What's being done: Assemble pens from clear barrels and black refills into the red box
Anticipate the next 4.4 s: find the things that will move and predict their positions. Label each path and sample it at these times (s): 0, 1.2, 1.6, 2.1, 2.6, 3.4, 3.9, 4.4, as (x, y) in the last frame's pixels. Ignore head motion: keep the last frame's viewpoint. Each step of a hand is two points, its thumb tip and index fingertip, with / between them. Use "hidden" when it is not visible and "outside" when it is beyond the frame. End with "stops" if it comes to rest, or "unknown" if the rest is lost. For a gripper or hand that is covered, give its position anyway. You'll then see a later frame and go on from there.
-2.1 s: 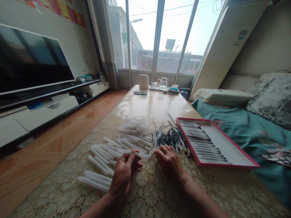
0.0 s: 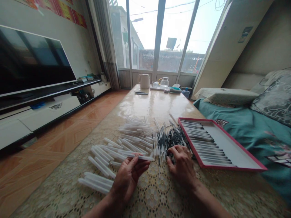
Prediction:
right hand: (169, 156)/(168, 154) (159, 163)/(159, 162) (157, 163)/(158, 162) (158, 162)/(159, 163) (160, 162)/(160, 172) (159, 162)/(160, 172) (159, 164)/(159, 170) (159, 163)/(159, 169)

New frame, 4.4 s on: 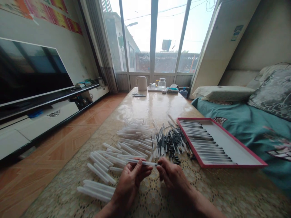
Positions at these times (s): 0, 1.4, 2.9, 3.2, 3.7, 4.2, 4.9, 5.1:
clear pen barrel: (142, 162) (159, 146) (149, 164) (149, 166) (150, 170) (170, 138) (196, 136) (194, 136)
clear pen cap: hidden (149, 144) (138, 161) hidden hidden hidden hidden hidden
left hand: (145, 162)/(144, 162) (148, 155)/(151, 157) (139, 158)/(138, 161) (142, 160)/(141, 165) (144, 165)/(142, 170) (141, 160)/(141, 152) (140, 160)/(141, 157) (140, 160)/(141, 157)
right hand: (158, 166)/(159, 172) (167, 155)/(165, 158) (159, 169)/(158, 170) (157, 170)/(159, 171) (156, 173)/(160, 181) (176, 146)/(172, 149) (206, 137)/(203, 136) (203, 136)/(201, 135)

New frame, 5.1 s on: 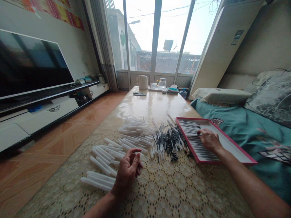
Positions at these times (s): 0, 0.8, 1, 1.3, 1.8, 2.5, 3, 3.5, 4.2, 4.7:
clear pen barrel: hidden (145, 140) (144, 140) (140, 156) (132, 151) (128, 150) (133, 152) (135, 151) stops
black pen refill: hidden hidden hidden hidden (154, 141) (154, 151) (149, 156) hidden hidden hidden
left hand: (140, 154)/(141, 151) (136, 151)/(135, 151) (137, 151)/(137, 152) (142, 155)/(144, 151) (134, 150)/(136, 150) (128, 148)/(128, 149) (134, 150)/(133, 151) (133, 153)/(134, 151) stops
right hand: (200, 135)/(198, 135) (151, 144)/(151, 143) (155, 145)/(156, 145) (155, 161)/(156, 162) (158, 144)/(159, 145) (162, 154)/(161, 155) (158, 156)/(158, 158) (157, 153)/(152, 149) (175, 150)/(173, 150) (165, 150)/(164, 151)

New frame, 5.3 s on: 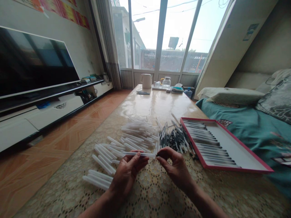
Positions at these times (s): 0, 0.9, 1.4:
right hand: (158, 158)/(158, 157) (160, 155)/(159, 165) (158, 158)/(158, 163)

